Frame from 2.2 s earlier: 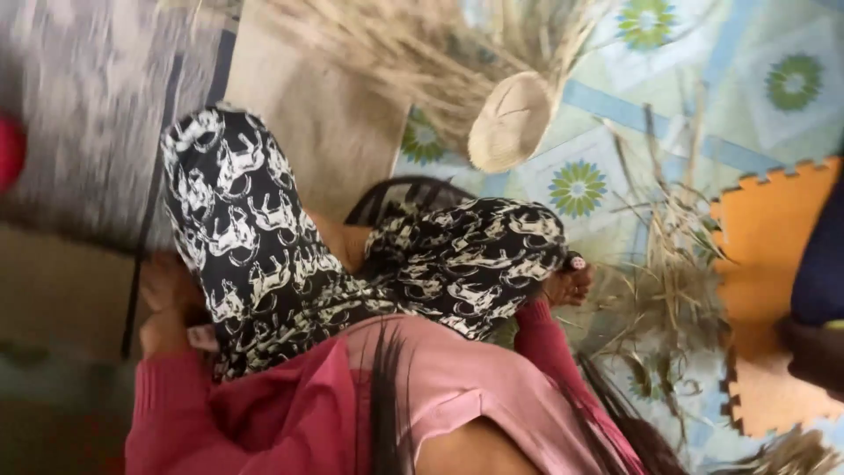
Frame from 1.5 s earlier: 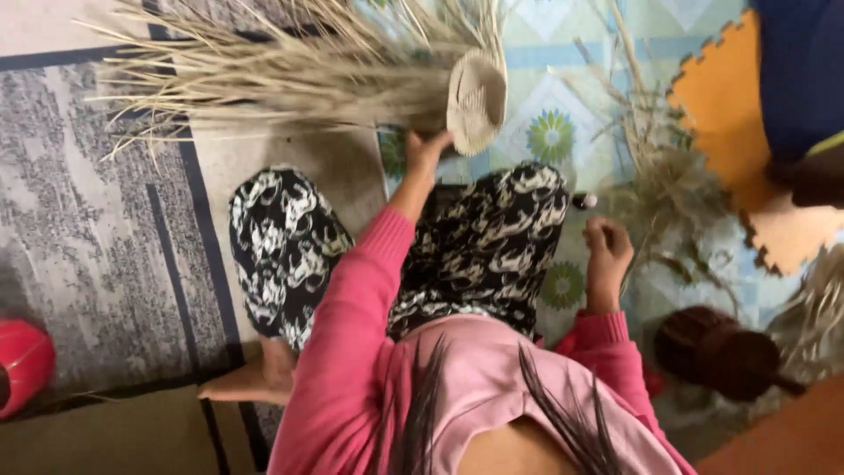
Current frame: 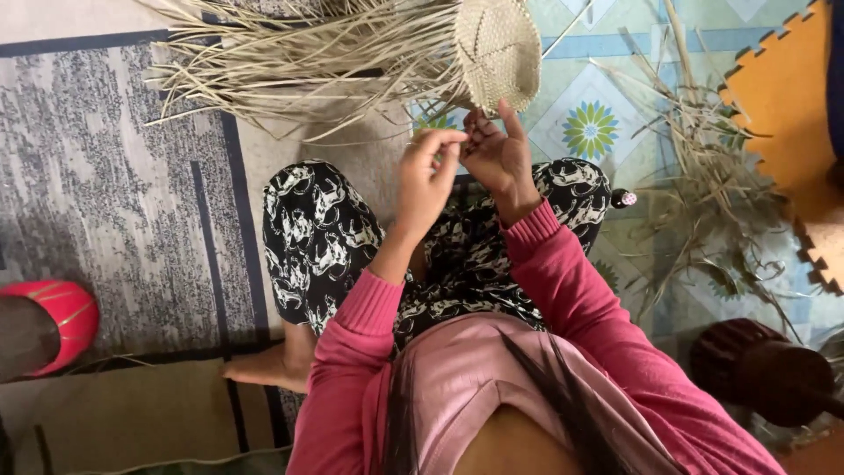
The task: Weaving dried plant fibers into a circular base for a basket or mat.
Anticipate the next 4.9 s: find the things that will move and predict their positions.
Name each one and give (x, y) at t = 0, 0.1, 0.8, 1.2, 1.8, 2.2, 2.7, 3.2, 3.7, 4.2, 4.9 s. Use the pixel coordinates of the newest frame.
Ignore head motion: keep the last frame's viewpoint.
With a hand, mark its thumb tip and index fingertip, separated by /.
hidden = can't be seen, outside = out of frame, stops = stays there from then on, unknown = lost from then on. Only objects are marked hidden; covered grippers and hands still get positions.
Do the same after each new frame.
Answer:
woven straw basket base with long loose fibers: (497, 53) (495, 49) (491, 57) (492, 64) (463, 72) (508, 50) (491, 65) outside (552, 50) (548, 92) (560, 184)
left hand: (456, 142)/(460, 135) (468, 143)/(465, 126) (469, 137)/(466, 116) (471, 132)/(464, 115) (427, 94)/(438, 90) (479, 88)/(456, 86) (441, 105)/(450, 97) (433, 32)/(436, 24) (478, 22)/(475, 0) (465, 108)/(465, 100) (549, 292)/(567, 324)
right hand: (508, 101)/(481, 112) (504, 99)/(478, 111) (495, 104)/(469, 116) (495, 107)/(472, 120) (475, 138)/(456, 144) (551, 101)/(479, 105) (550, 93)/(517, 86) outside outside (631, 99)/(619, 90) (659, 234)/(693, 226)

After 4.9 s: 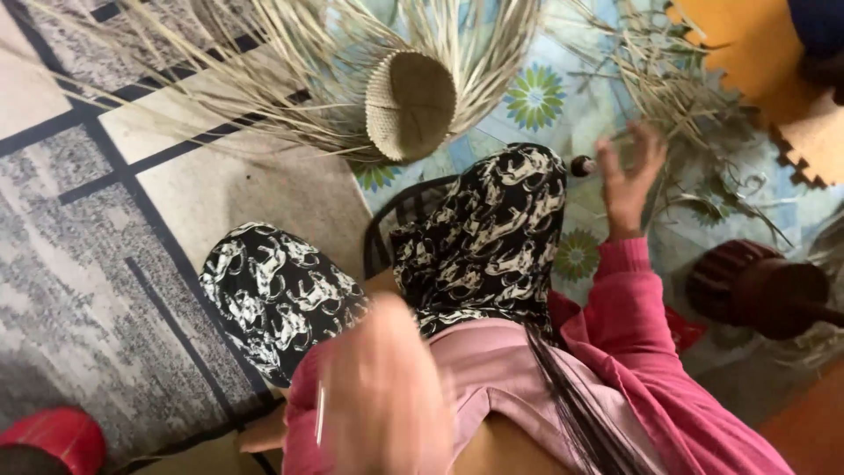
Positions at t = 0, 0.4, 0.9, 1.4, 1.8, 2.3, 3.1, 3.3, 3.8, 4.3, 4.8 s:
woven straw basket base with long loose fibers: (410, 106) (410, 106) (398, 113) (382, 84) (385, 112) (396, 135) (406, 132) (406, 129) (409, 123) (409, 119) (411, 110)
small dark bottle with pink patterned cap: (582, 166) (579, 185) (613, 232) (609, 219) (606, 125) hidden hidden hidden hidden (436, 89) (392, 109)
left hand: (378, 245)/(389, 271) (456, 270)/(464, 297) (412, 129)/(433, 107) (427, 77)/(398, 46) (416, 123)/(403, 84) (419, 164)/(408, 131) (417, 160)/(410, 130) (421, 163)/(405, 121) (435, 168)/(408, 116) (433, 162)/(395, 127) (429, 155)/(394, 117)
right hand: (592, 141)/(622, 122) (560, 172)/(575, 174) (597, 222)/(613, 218) (617, 221)/(619, 217) (611, 101)/(627, 83) (416, 109)/(417, 105) (419, 90)/(412, 91) (419, 103)/(413, 116) (425, 75)/(418, 103) (457, 52)/(443, 80) (409, 90)/(401, 112)

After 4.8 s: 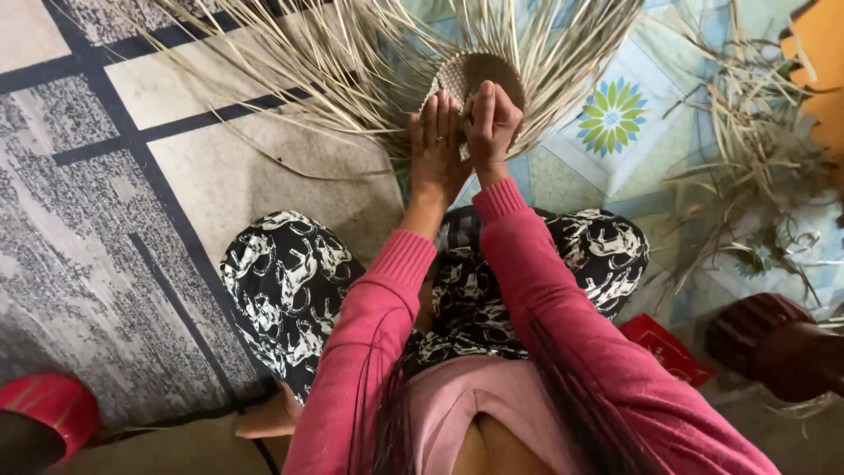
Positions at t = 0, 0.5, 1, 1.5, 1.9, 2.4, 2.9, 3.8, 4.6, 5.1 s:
small dark bottle with pink patterned cap: (472, 111) hidden hidden hidden (498, 112) (511, 109) (510, 110) (603, 89) (516, 101) (504, 81)
left hand: (481, 151)/(450, 102) (487, 163)/(459, 108) (490, 160)/(462, 111) (492, 157)/(454, 105) (457, 134)/(448, 84) (480, 112)/(453, 60) (502, 121)/(456, 59) (497, 111)/(484, 63) (489, 154)/(471, 120) (486, 164)/(488, 129)
right hand: (491, 88)/(474, 109) (493, 54)/(504, 46) (491, 18)/(472, 47) (498, 64)/(481, 91) (503, 76)/(494, 101) (539, 72)/(521, 95) (538, 72)/(520, 99) (635, 73)/(621, 59) (552, 70)/(526, 92) (530, 53)/(503, 81)

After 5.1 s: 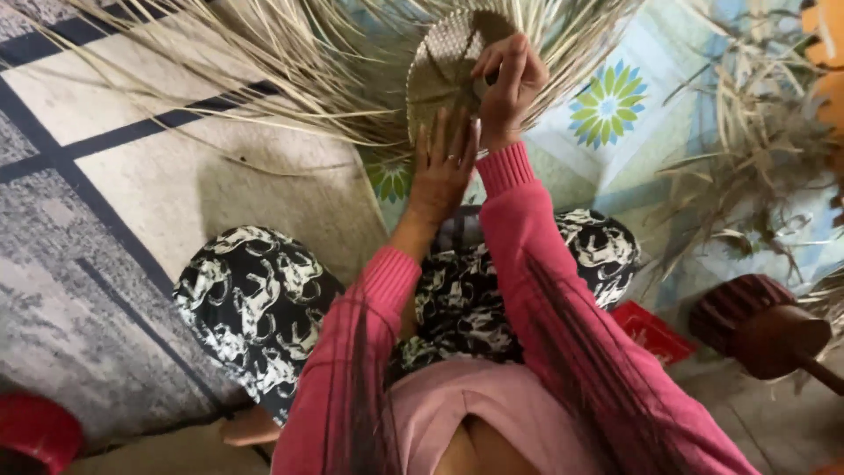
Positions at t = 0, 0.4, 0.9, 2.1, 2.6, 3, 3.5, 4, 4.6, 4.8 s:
small dark bottle with pink patterned cap: (488, 82) (482, 75) (474, 66) (478, 98) hidden hidden hidden hidden (468, 107) (482, 110)
left hand: (472, 164)/(473, 128) (476, 162)/(470, 141) (477, 168)/(470, 126) (473, 125)/(444, 53) (486, 137)/(451, 53) (480, 137)/(448, 52) (461, 114)/(450, 55) (471, 113)/(444, 51) (457, 96)/(439, 47) (477, 114)/(445, 49)
right hand: (517, 50)/(488, 80) (507, 27)/(479, 57) (497, 31)/(472, 65) (513, 63)/(493, 67) (501, 36)/(486, 36) (498, 16)/(485, 13) (487, 32)/(472, 55) (500, 54)/(481, 71) (488, 64)/(475, 81) (497, 7)/(475, 22)

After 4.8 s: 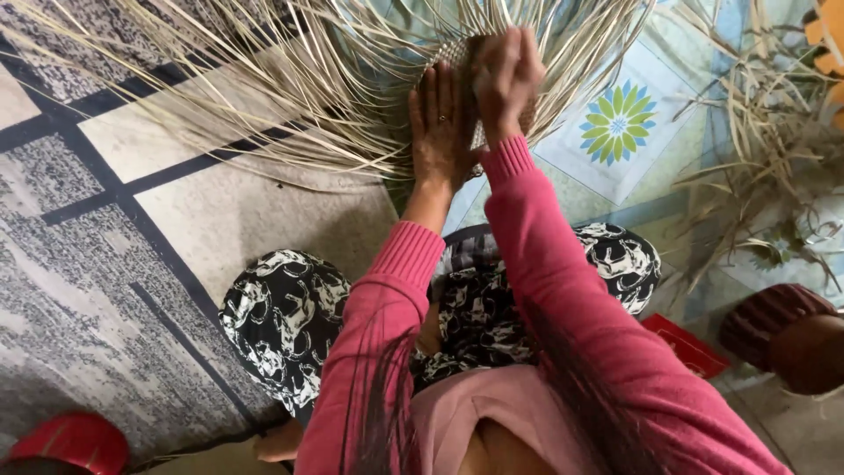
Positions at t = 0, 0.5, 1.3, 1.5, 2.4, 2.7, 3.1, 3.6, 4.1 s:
woven straw basket base with long loose fibers: (472, 103) (469, 100) (456, 109) (490, 119) (450, 99) (449, 92) (462, 91) (466, 94) (469, 94)
small dark bottle with pink patterned cap: (491, 123) (519, 126) (570, 132) (634, 135) (510, 106) (508, 100) (506, 58) (505, 66) (503, 77)
left hand: (487, 130)/(456, 72) (493, 134)/(449, 73) (484, 148)/(459, 98) (510, 245)/(575, 249) (488, 128)/(483, 97) (488, 103)/(453, 66) (503, 113)/(466, 71) (505, 112)/(470, 71) (507, 111)/(472, 66)
right hand: (500, 32)/(481, 46) (498, 44)/(487, 63) (596, 102)/(578, 110) (697, 116)/(661, 116) (538, 64)/(518, 99) (530, 60)/(510, 93) (526, 14)/(502, 47) (530, 10)/(507, 49) (536, 24)/(516, 41)

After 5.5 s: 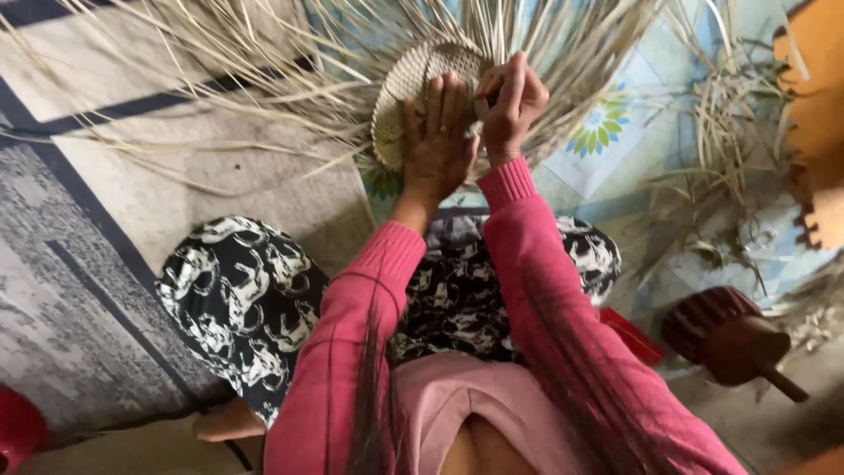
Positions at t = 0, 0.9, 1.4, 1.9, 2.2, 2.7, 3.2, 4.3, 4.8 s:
woven straw basket base with long loose fibers: (435, 106) (430, 123) (421, 114) (421, 115) (415, 107) (417, 122) (408, 108) (411, 108) (414, 114)
small dark bottle with pink patterned cap: (488, 103) (461, 75) (474, 109) (459, 71) (466, 107) (451, 84) (460, 107) (447, 57) (442, 70)
left hand: (478, 133)/(461, 86) (462, 156)/(457, 103) (469, 120)/(437, 81) (467, 130)/(436, 87) (467, 129)/(436, 85) (454, 145)/(438, 91) (446, 112)/(418, 74) (450, 121)/(422, 77) (454, 123)/(427, 80)
right hand: (516, 56)/(490, 90) (467, 38)/(458, 49) (501, 74)/(477, 96) (483, 17)/(458, 54) (499, 63)/(479, 96) (472, 34)/(451, 67) (491, 68)/(471, 95) (470, 9)/(451, 50) (471, 7)/(452, 47)

